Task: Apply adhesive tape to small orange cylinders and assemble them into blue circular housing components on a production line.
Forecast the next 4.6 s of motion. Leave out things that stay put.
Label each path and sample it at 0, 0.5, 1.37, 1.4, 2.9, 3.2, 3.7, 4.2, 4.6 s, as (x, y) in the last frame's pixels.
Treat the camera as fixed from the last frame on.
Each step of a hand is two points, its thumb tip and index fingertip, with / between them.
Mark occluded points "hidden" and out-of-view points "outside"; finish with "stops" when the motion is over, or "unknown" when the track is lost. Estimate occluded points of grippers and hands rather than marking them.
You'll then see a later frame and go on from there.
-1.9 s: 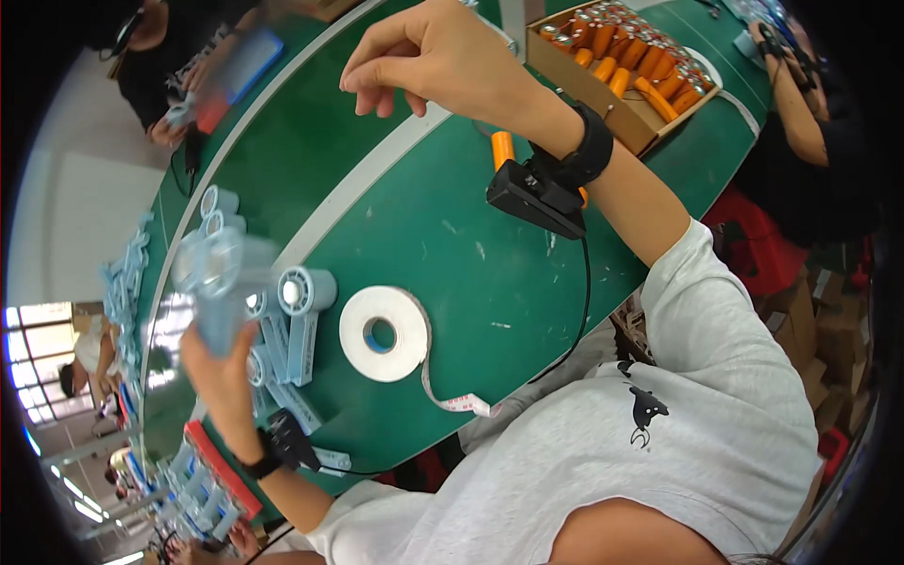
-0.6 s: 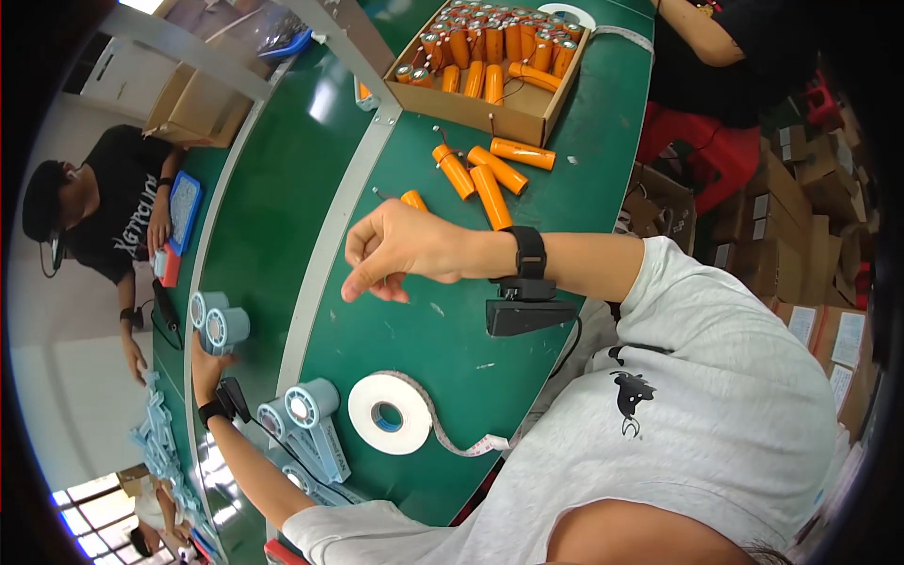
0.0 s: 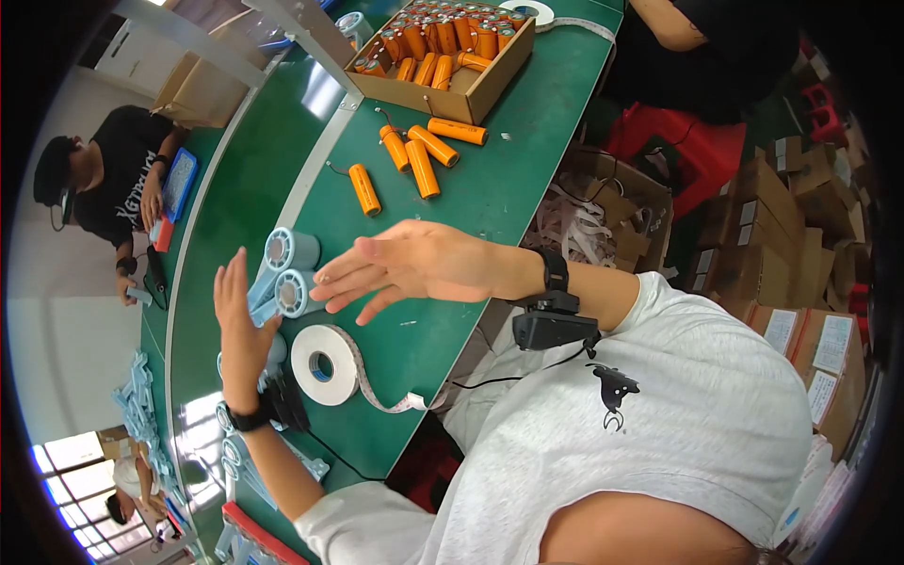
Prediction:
white adhesive tape roll: (325, 364) (325, 364) (325, 364) (325, 364) (325, 364) (325, 364) (325, 364) (337, 365) (324, 332)
orange cylindrical battery: (364, 189) (364, 189) (364, 189) (364, 189) (364, 189) (370, 214) (383, 266) (378, 325) (443, 218)
left hand: (277, 326)/(259, 272) (343, 367)/(329, 363) (338, 379)/(338, 373) (339, 380)/(339, 373) (360, 524)/(389, 525) (444, 499)/(430, 498) (348, 416)/(308, 392) (326, 400)/(295, 370) (321, 346)/(274, 336)
right hand: (357, 246)/(319, 284) (452, 377)/(342, 362) (499, 405)/(350, 370) (500, 400)/(350, 371) (382, 228)/(368, 232) (343, 199)/(358, 164) (368, 283)/(355, 272) (379, 367)/(354, 345) (382, 303)/(372, 272)

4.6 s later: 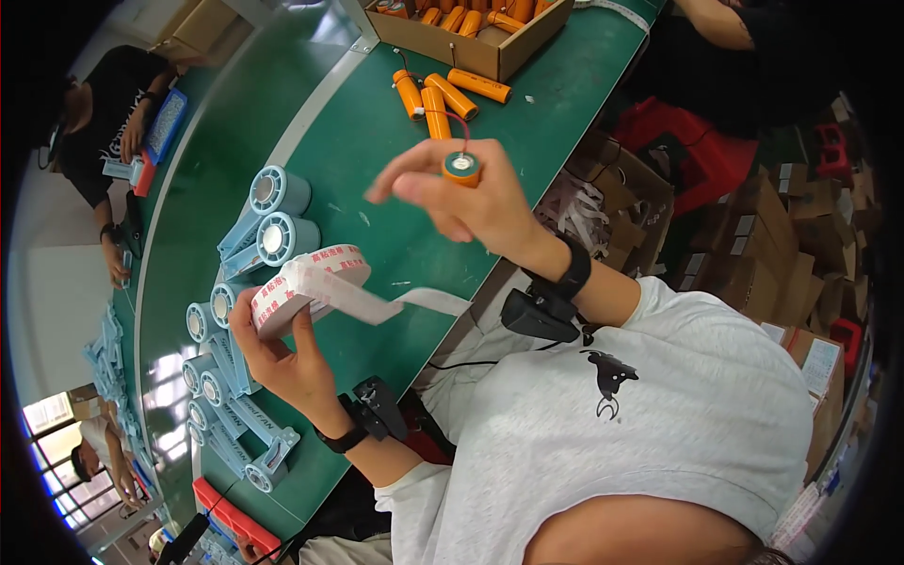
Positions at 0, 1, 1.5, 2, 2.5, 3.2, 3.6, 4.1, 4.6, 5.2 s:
white adhesive tape roll: (308, 288) (340, 232) (354, 247) (366, 242) (412, 217) (387, 194) (401, 197) stops
orange cylindrical battery: (460, 169) (439, 257) (421, 254) (383, 195) (509, 147) (413, 29) (389, 187) (389, 287) (383, 291) (379, 295)
blue fan housing: hidden hidden hidden (333, 337) (333, 337) (333, 337) (323, 337) (344, 296) (356, 297) (349, 297)
left hand: (303, 304)/(250, 290) (365, 287)/(296, 269) (411, 305)/(363, 260) (413, 281)/(374, 250) (398, 335)/(361, 317) (408, 223)/(390, 193) (297, 327)/(317, 288) (358, 311)/(359, 293) (361, 310)/(358, 305) (348, 310)/(342, 281)
right hand: (381, 258)/(371, 221) (379, 284)/(369, 206) (416, 283)/(381, 241) (391, 218)/(381, 196) (488, 143)/(466, 121) outside (387, 197)/(364, 172) (399, 293)/(380, 278) (399, 296)/(387, 277) (384, 291)/(381, 285)

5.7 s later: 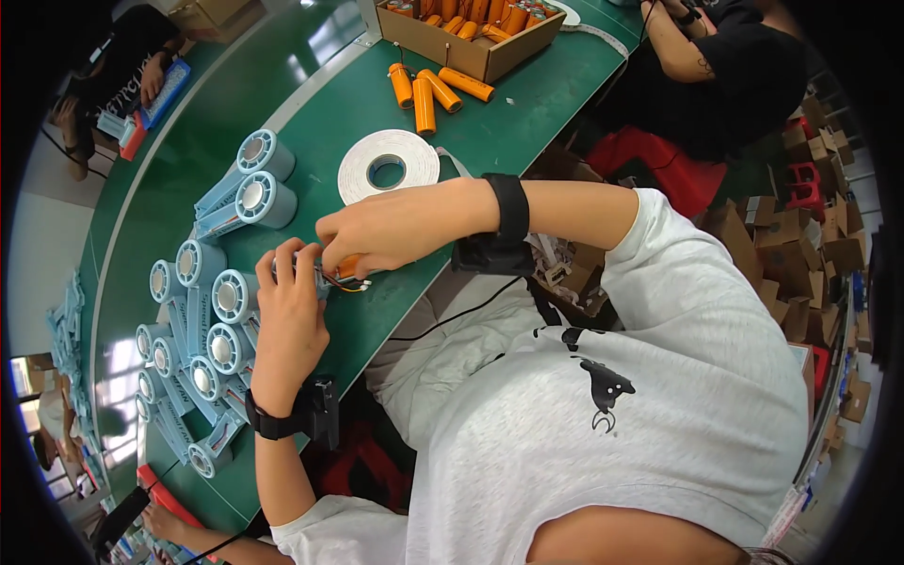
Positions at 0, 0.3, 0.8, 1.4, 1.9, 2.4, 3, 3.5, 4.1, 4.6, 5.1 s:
white adhesive tape roll: (388, 169) (388, 169) (388, 169) (388, 169) (388, 169) (388, 169) (388, 169) (388, 169) (378, 176) (308, 239) (310, 227)
orange cylindrical battery: (347, 267) (367, 256) hidden hidden hidden hidden (337, 257) (192, 101) (290, 33) stops
blue fan housing: (319, 275) (325, 270) (313, 267) (306, 271) (314, 258) (295, 260) (295, 265) (173, 124) (267, 53) stops
orange cylindrical battery: (439, 90) (439, 90) (439, 90) (439, 90) (439, 90) (439, 90) (439, 90) (439, 90) (446, 109) (421, 66) (395, 27)
orange cylindrical battery: (424, 106) (424, 106) (424, 106) (424, 106) (424, 106) (424, 106) (424, 106) (424, 106) (424, 106) (424, 106) (366, 110)
left hand: (310, 305)/(318, 249) (310, 309)/(320, 256) (309, 309)/(317, 245) (312, 319)/(322, 248) (332, 300)/(326, 286) (314, 280)/(309, 281) (295, 302)/(283, 242) (168, 156)/(158, 138) (406, 225)/(382, 182) (357, 277)/(305, 250) (362, 248)/(315, 227)
right hand: (361, 275)/(344, 269) (361, 265)/(345, 255) (356, 279)/(351, 269) (400, 276)/(380, 273) (413, 277)/(391, 270) (363, 271)/(354, 265) (365, 284)/(341, 265) (419, 57)/(444, 56) (440, 117)/(432, 106) (399, 62)/(380, 57) (420, 59)/(398, 45)

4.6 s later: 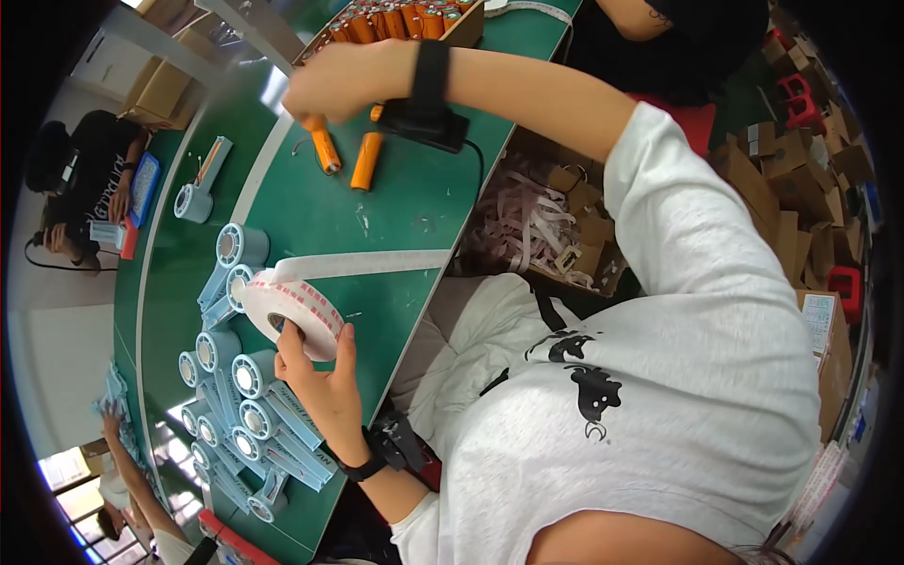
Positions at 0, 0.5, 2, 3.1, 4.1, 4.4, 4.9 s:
white adhesive tape roll: (294, 314) (292, 302) (224, 333) (302, 297) (323, 304) stops
orange cylindrical battery: (354, 116) (318, 85) (332, 182) (309, 178) (292, 316) (311, 292) (303, 339)
orange cylindrical battery: (366, 160) (312, 181) hidden (377, 150) stops
left hand: (349, 329)/(299, 315) (346, 304)/(303, 292) (275, 324)/(232, 320) (353, 297)/(315, 294) (274, 336)/(254, 318) (302, 383)/(300, 348) (267, 390)/(275, 353)
right hand: (335, 115)/(317, 115) (354, 107)/(328, 101) (323, 221)/(313, 197) (295, 160)/(286, 157) (308, 299)/(267, 284) (333, 304)/(302, 291) (325, 351)/(284, 334)

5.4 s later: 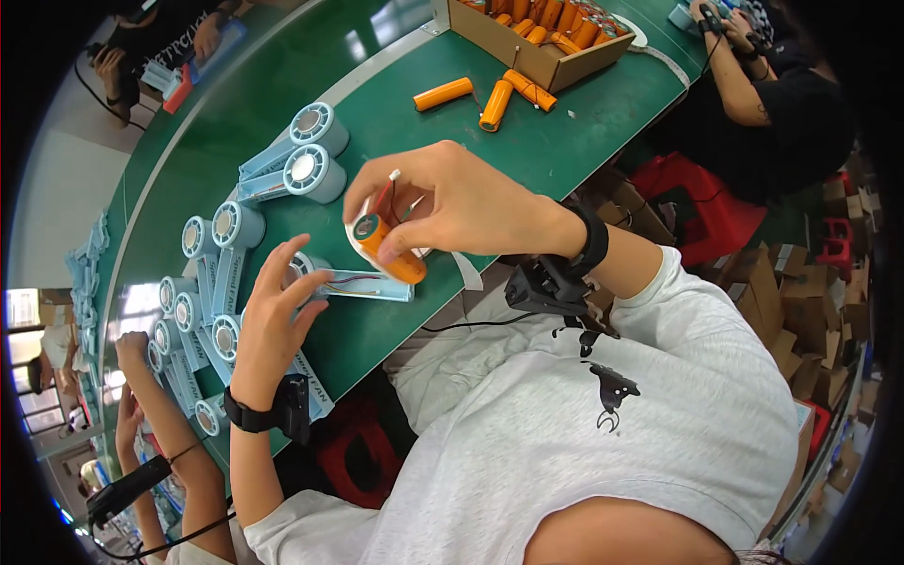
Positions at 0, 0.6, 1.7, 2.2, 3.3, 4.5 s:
white adhesive tape roll: (384, 233) (384, 233) (384, 233) (384, 233) (290, 226) (204, 264)
orange cylindrical battery: (390, 249) hidden (274, 66) (328, 48) stops
blue fan housing: (332, 280) (326, 279) (240, 83) (297, 69) stops
orange cylindrical battery: (444, 95) (444, 95) (444, 95) (427, 127) (397, 208) (375, 246)
left hand: (321, 307)/(321, 276) (333, 289)/(329, 272) (230, 106)/(222, 85) (394, 277)/(374, 214) (339, 245)/(286, 234) (266, 250)/(219, 252)
right hand: (386, 259)/(360, 230) (377, 290)/(371, 280) (408, 75)/(413, 67) (429, 148)/(430, 127) (363, 250)/(361, 219) (372, 284)/(361, 262)

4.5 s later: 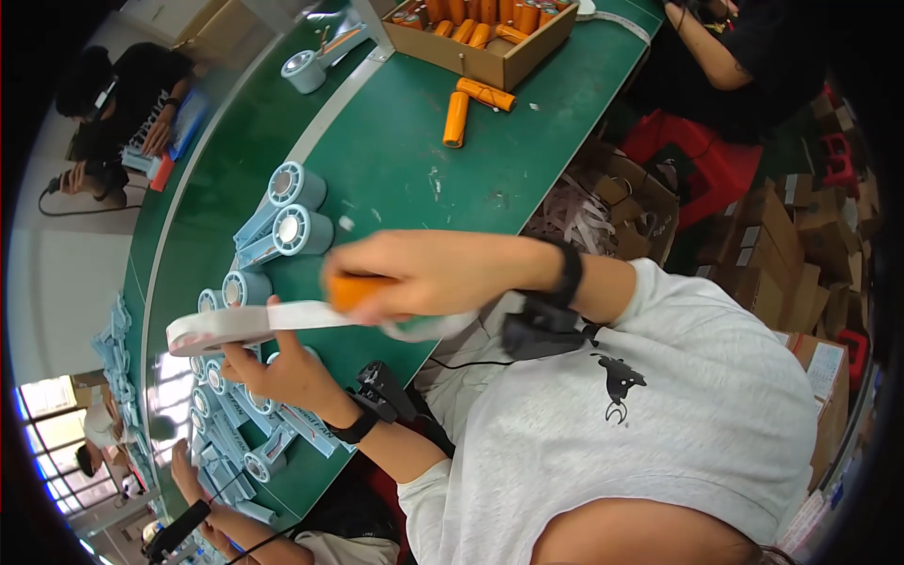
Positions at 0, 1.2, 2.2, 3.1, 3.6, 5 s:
white adhesive tape roll: (223, 329) (383, 246) (377, 235) (377, 235) (377, 235) (382, 251)
orange cylindrical battery: (362, 292) (395, 36) (348, 346) (326, 303) (319, 62) (359, 28)
blue fan housing: (298, 377) (298, 377) (336, 352) (281, 328) (305, 55) (350, 13)
orange cylindrical battery: (456, 119) (456, 119) (456, 119) (456, 119) (456, 119) (466, 222)
left hand: (277, 303)/(235, 314) (420, 273)/(377, 233) (344, 359)/(340, 345) (294, 343)/(247, 299) (179, 269)/(159, 238) (414, 300)/(379, 253)
right hand: (371, 322)/(359, 303) outside (370, 342)/(354, 340) (351, 288)/(311, 289) (319, 63)/(331, 66) (452, 252)/(462, 231)

